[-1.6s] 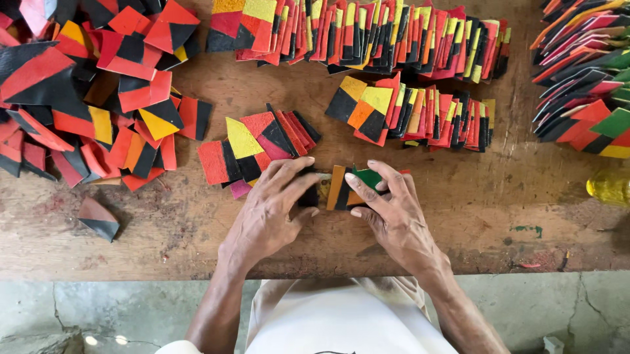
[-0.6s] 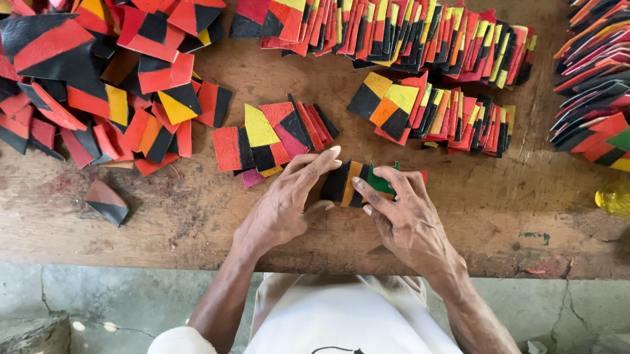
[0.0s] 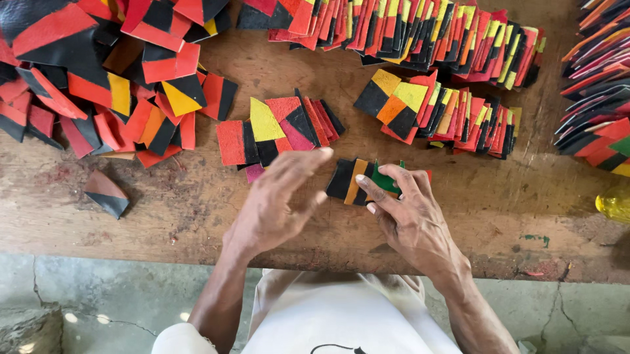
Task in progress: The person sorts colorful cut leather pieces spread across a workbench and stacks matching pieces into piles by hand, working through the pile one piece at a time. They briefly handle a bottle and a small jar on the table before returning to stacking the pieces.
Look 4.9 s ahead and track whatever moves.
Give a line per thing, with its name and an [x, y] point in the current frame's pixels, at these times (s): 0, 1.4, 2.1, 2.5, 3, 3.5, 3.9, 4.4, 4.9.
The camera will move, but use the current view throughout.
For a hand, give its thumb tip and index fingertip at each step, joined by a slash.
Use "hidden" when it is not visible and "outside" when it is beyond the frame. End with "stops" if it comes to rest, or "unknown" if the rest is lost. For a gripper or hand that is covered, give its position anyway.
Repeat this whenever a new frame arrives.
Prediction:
left hand: [324, 195]/[328, 150] [335, 205]/[345, 157] [335, 203]/[341, 172] [335, 204]/[340, 172] [338, 204]/[339, 176] [349, 191]/[343, 171] [310, 169]/[310, 157] [329, 180]/[325, 162] [338, 191]/[332, 171]
right hand: [373, 210]/[357, 182] [367, 214]/[358, 182] [370, 212]/[356, 183] [370, 211]/[355, 182] [370, 212]/[358, 178] [365, 216]/[372, 176] [370, 205]/[368, 175] [366, 202]/[375, 157] [366, 202]/[369, 160]

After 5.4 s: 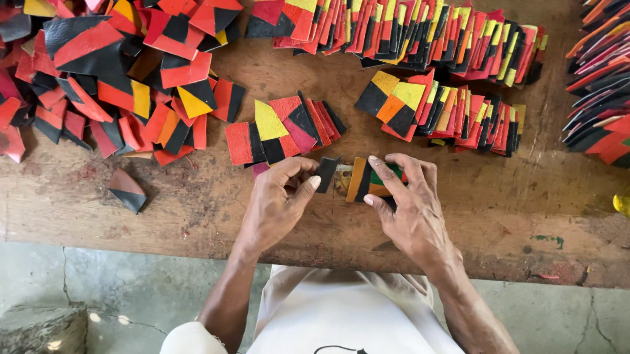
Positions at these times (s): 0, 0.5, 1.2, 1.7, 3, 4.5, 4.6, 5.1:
black leather strip: [326, 175] [336, 186] [341, 180] [341, 179] [340, 188] [476, 201] stops
patchwork leather piece with orange stripe: [379, 180] [380, 181] [382, 180] [382, 180] [382, 180] [404, 184] stops
small glass jar of yellow glue: [622, 204] [622, 204] [622, 204] [622, 204] [622, 204] [510, 252] [521, 250] [522, 229]
crusted yellow jar lid: hidden hidden hidden hidden hidden [601, 257] [619, 255] [595, 192]
left hand: [316, 181]/[316, 172] [332, 186]/[334, 169] [339, 203]/[337, 163] [336, 210]/[337, 159] [342, 184]/[333, 168] [529, 283]/[539, 236] [538, 288]/[538, 247] [508, 252]/[542, 207]
right hand: [368, 201]/[372, 159] [367, 202]/[371, 160] [370, 201]/[359, 173] [370, 201]/[360, 172] [370, 203]/[369, 166] [551, 264]/[580, 229] [568, 262]/[598, 227] [557, 192]/outside

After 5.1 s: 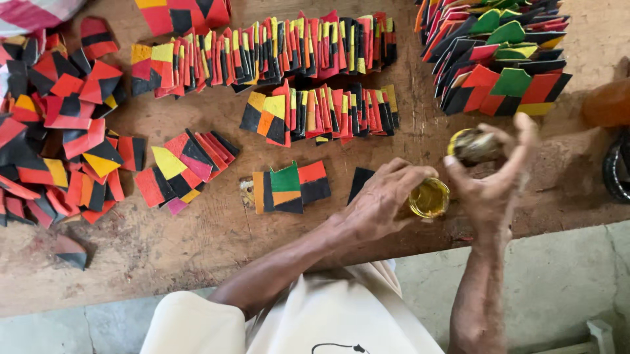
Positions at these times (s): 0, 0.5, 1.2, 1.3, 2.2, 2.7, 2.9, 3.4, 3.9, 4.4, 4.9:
black leather strip: [359, 182] [364, 185] [370, 201] [375, 201] [383, 198] [384, 193] [389, 210] [365, 188] [250, 191] [396, 244] [395, 242]
small glass jar of yellow glue: [428, 198] [421, 195] [421, 195] [421, 195] [421, 195] [421, 195] [421, 195] [421, 195] [421, 195] [405, 193] [403, 193]
crusted yellow jar lid: [474, 147] [460, 148] [460, 148] [460, 148] [460, 148] [460, 148] [460, 148] [460, 148] [463, 185] [425, 197] [427, 197]
left hand: [424, 222]/[435, 172] [356, 199]/[363, 167] [363, 204]/[367, 189] [365, 203]/[371, 184] [375, 198]/[386, 173] [379, 193]/[388, 168] [383, 209]/[395, 182] [359, 188]/[365, 174] [250, 187]/[245, 165] [394, 236]/[408, 164] [396, 236]/[407, 163]
right hand: [452, 154]/[513, 115] [423, 241]/[427, 202] [436, 233]/[452, 198] [474, 250]/[529, 211] [393, 240]/[393, 218] [400, 220]/[388, 208] [419, 205]/[409, 184] [449, 163]/[498, 110] [461, 193]/[502, 147] [423, 212]/[444, 157] [414, 219]/[481, 158]

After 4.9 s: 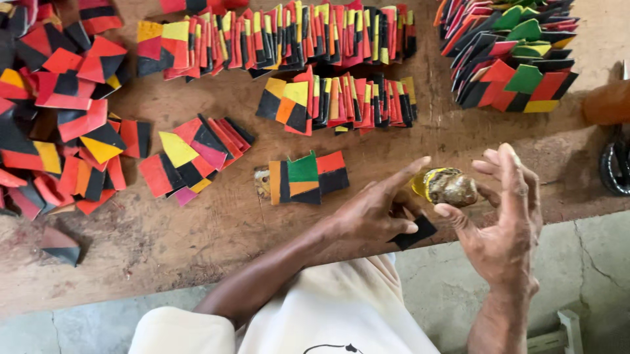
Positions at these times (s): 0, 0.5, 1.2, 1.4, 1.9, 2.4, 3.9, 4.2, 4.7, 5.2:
black leather strip: [415, 232] [288, 218] [266, 179] [256, 164] [262, 165] [283, 170] [155, 216] stops
patchwork leather piece with orange stripe: [307, 177] [299, 180] [311, 170] [307, 175] [295, 179] [290, 182] [152, 243] stops
small glass jar of yellow glue: [424, 184] [423, 181] [423, 181] [423, 181] [423, 181] [423, 181] [423, 181] [423, 181] [407, 181] [388, 152]
crusted yellow jar lid: [451, 187] [450, 183] [450, 183] [450, 183] [450, 183] [450, 183] [450, 183] [450, 183] [451, 167] [410, 129]
left hand: [412, 227]/[425, 156] [278, 218]/[278, 196] [250, 195]/[242, 187] [240, 183]/[233, 180] [255, 184]/[240, 183] [293, 194]/[279, 182] [278, 190]/[271, 169] [428, 214]/[436, 149] [434, 212]/[428, 161] [414, 163]/[390, 122]
right hand: [435, 209]/[507, 148] [318, 226]/[323, 166] [339, 164]/[356, 112] [334, 170]/[350, 123] [319, 179]/[336, 135] [310, 191]/[329, 150] [339, 239]/[339, 213] [438, 208]/[495, 145] [442, 179]/[485, 117] [401, 153]/[428, 119]

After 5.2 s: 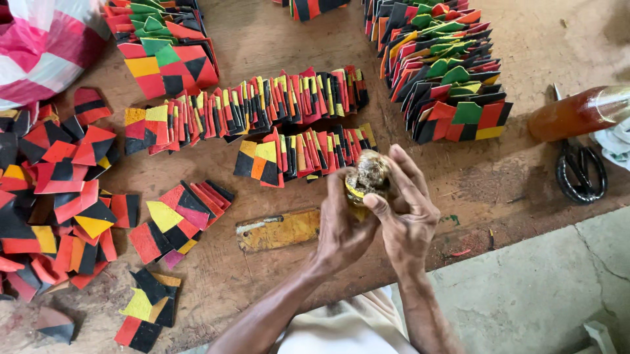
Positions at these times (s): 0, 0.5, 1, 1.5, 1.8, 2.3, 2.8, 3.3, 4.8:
small glass jar of yellow glue: [358, 195] [366, 191] [415, 190] [426, 188] [414, 182] stops
crusted yellow jar lid: [370, 175] [377, 170] [427, 170] [441, 180] [435, 178] stops
left hand: [382, 202]/[355, 168] [394, 208]/[380, 160] [442, 201]/[419, 153] [439, 202]/[441, 153] [404, 228]/[397, 174] [200, 292]/[149, 275] [177, 264]/[138, 243] [192, 243]/[139, 203] [175, 250]/[141, 220]
right hand: [366, 197]/[386, 163] [377, 205]/[392, 184] [427, 198]/[447, 183] [417, 232]/[451, 210] [365, 245]/[381, 208] [282, 255]/[263, 203] [268, 259]/[247, 207] [255, 246]/[235, 201] [255, 236]/[239, 195]

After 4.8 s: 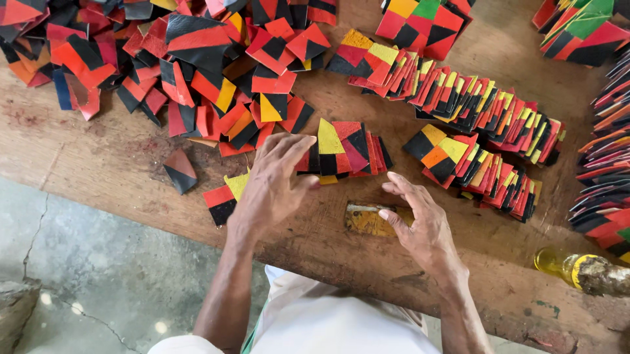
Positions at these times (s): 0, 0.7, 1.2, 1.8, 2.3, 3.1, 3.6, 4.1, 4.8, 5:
patchwork leather piece with yellow/green triangle: [326, 149] [328, 146] [330, 143] [347, 145] [431, 195] [393, 224] [380, 217] [400, 225] [409, 229] [409, 229]
black tapered leather piece: [359, 144] [360, 137] [358, 133] [328, 98] [314, 188] [358, 221] [344, 219] [329, 217] stops
left hand: [313, 181]/[310, 138] [364, 179]/[367, 141] [349, 160]/[368, 137] [317, 125]/[310, 98] [327, 181]/[329, 174] [365, 235]/[364, 204] [370, 247]/[387, 204] [387, 259]/[415, 231] [398, 261]/[425, 239] [400, 260]/[425, 240]
right hand: [380, 213]/[393, 171] [381, 198]/[397, 150] [379, 197]/[394, 151] [384, 193]/[398, 159] [445, 217]/[461, 192] [443, 221]/[447, 200] [421, 245]/[445, 202] [447, 257]/[473, 216] [456, 259]/[470, 221] [458, 258]/[468, 221]

